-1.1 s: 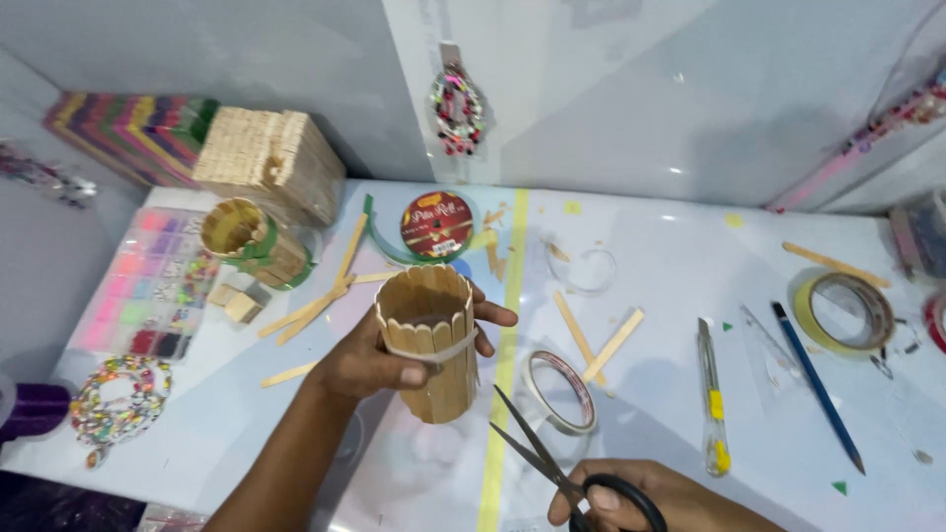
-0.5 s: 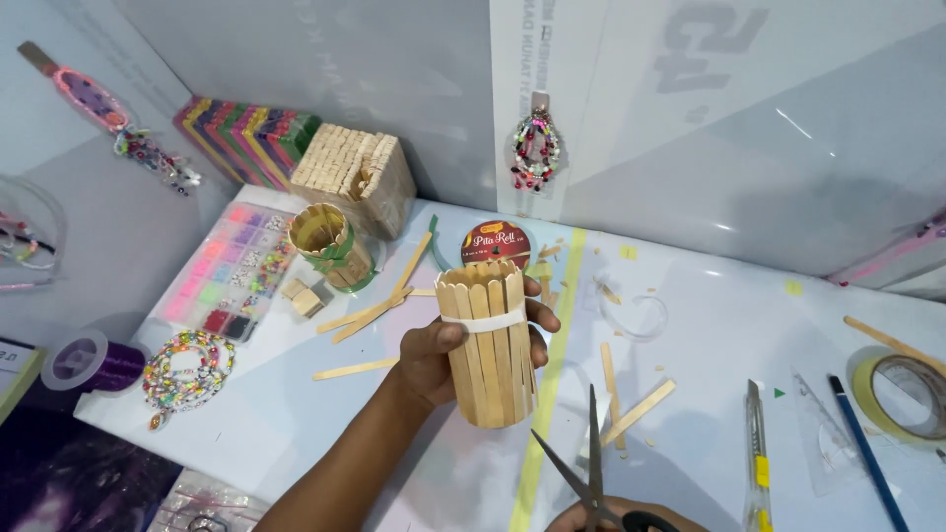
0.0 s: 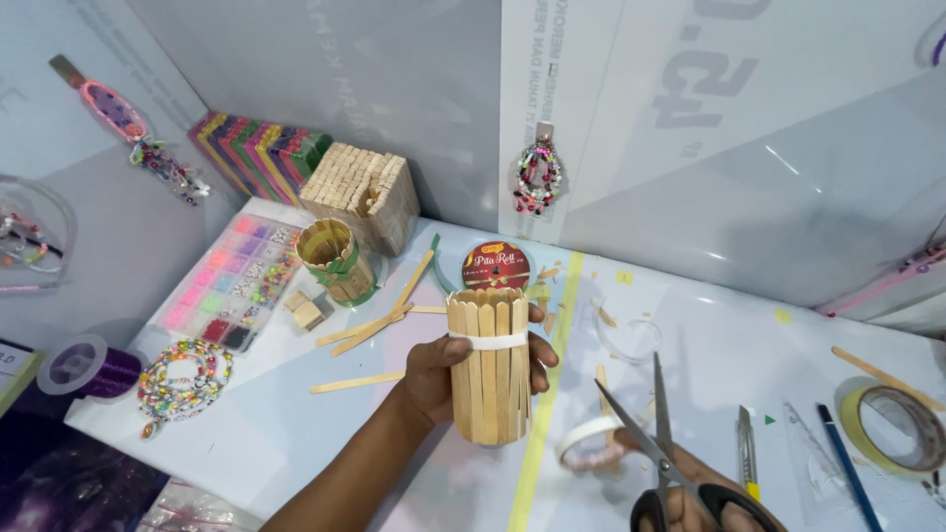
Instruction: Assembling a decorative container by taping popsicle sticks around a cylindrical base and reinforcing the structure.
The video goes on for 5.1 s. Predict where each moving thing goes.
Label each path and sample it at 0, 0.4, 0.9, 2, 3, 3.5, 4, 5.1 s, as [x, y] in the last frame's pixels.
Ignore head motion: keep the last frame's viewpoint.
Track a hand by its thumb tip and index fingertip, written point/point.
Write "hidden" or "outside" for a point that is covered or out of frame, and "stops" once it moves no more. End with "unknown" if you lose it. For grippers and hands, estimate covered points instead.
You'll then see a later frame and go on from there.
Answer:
popsicle stick container with white tape band: [489, 365] [546, 407] [576, 422] [523, 396] [608, 384] [588, 387] [589, 384] [604, 427]
black-handled scissors: [667, 467] [689, 437] [693, 413] [739, 381] stops
white double-sided tape roll: [596, 443] [624, 402] [648, 386] [565, 369] stops
left hand: [466, 350]/[541, 321] [552, 428]/[603, 367] [581, 453]/[618, 413] [563, 382]/[561, 357] [617, 417]/[637, 338] [621, 417]/[597, 293] [625, 402]/[595, 295] [582, 406]/[606, 297]
right hand: [697, 448]/[630, 432] [756, 456]/[638, 416] [763, 429]/[644, 401] [731, 390]/[754, 377] [571, 443]/[588, 374] [564, 436]/[605, 357] [566, 434]/[599, 373] [607, 482]/[562, 410]

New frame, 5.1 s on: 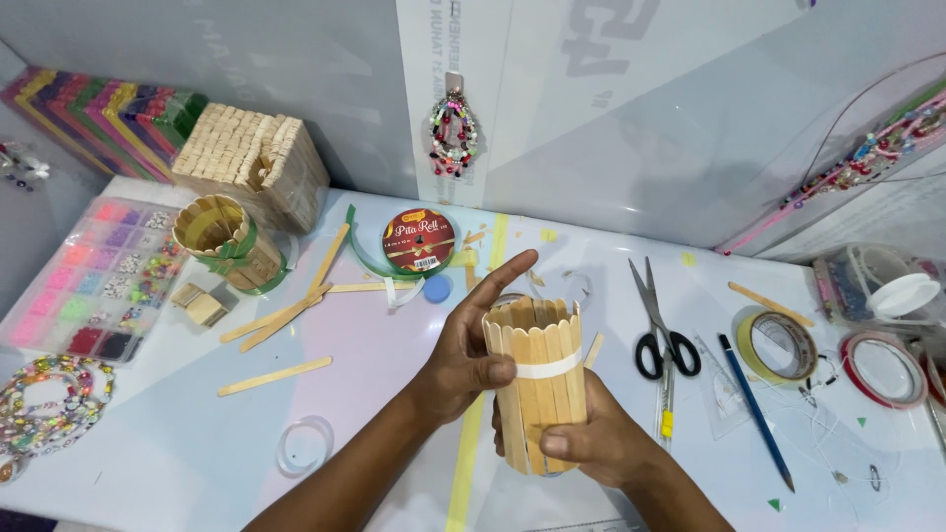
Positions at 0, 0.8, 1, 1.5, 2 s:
popsicle stick container with white tape band: [537, 386] [555, 373] stops
left hand: [511, 369]/[530, 255] [526, 378]/[529, 268] [527, 373]/[534, 276] [523, 368]/[534, 283] [520, 359]/[529, 277]
right hand: [542, 439]/[496, 373] [561, 425]/[521, 368] [559, 427]/[521, 374] [568, 431]/[524, 378] [565, 432]/[520, 379]

